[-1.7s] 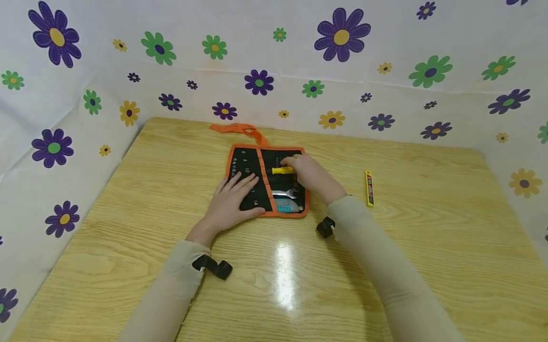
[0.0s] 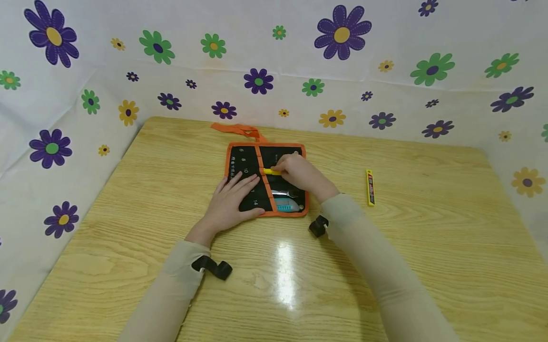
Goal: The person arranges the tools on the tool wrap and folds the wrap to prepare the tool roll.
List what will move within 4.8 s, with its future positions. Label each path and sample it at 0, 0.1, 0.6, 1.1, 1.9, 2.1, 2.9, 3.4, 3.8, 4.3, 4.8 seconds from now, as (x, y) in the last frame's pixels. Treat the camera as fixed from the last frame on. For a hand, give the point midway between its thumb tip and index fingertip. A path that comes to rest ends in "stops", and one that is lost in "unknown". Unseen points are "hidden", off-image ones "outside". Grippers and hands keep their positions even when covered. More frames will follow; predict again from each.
yellow blade case with printed label: (370, 187) (370, 187) (370, 187) (370, 187) (370, 187) (370, 187) (371, 184) (369, 184) (357, 175) (304, 162) (281, 159)
right hand: (277, 171) (277, 171) (274, 170) (273, 169) (316, 174) (337, 175) (367, 192) (367, 192) (357, 183) (312, 167) (291, 163)

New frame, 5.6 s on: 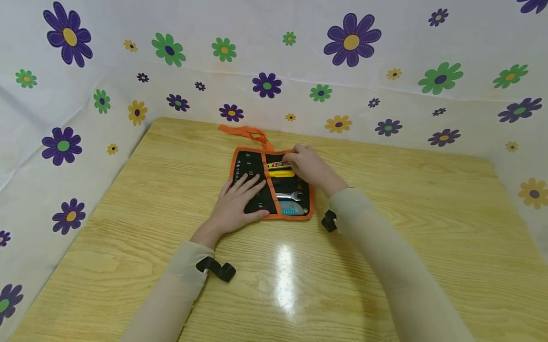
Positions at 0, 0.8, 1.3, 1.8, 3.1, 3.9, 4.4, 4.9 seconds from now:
right hand: (288, 164) (277, 166) (272, 165) (273, 170) (286, 209) (286, 186) (284, 186) (286, 190)

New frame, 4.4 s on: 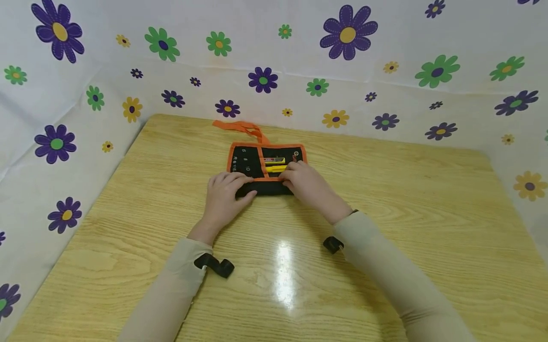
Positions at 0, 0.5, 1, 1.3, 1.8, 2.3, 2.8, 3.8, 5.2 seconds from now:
black tool wrap with orange trim: (268, 170) (268, 170) (271, 173) (273, 172) (275, 165) (275, 163) (274, 166) (275, 179) hidden
left hand: (257, 185) (257, 185) (254, 182) (256, 176) (263, 170) (265, 164) (266, 168) (269, 172) unknown
right hand: (282, 182) (283, 186) (288, 183) (290, 175) (291, 164) (285, 162) (286, 170) (292, 176) unknown

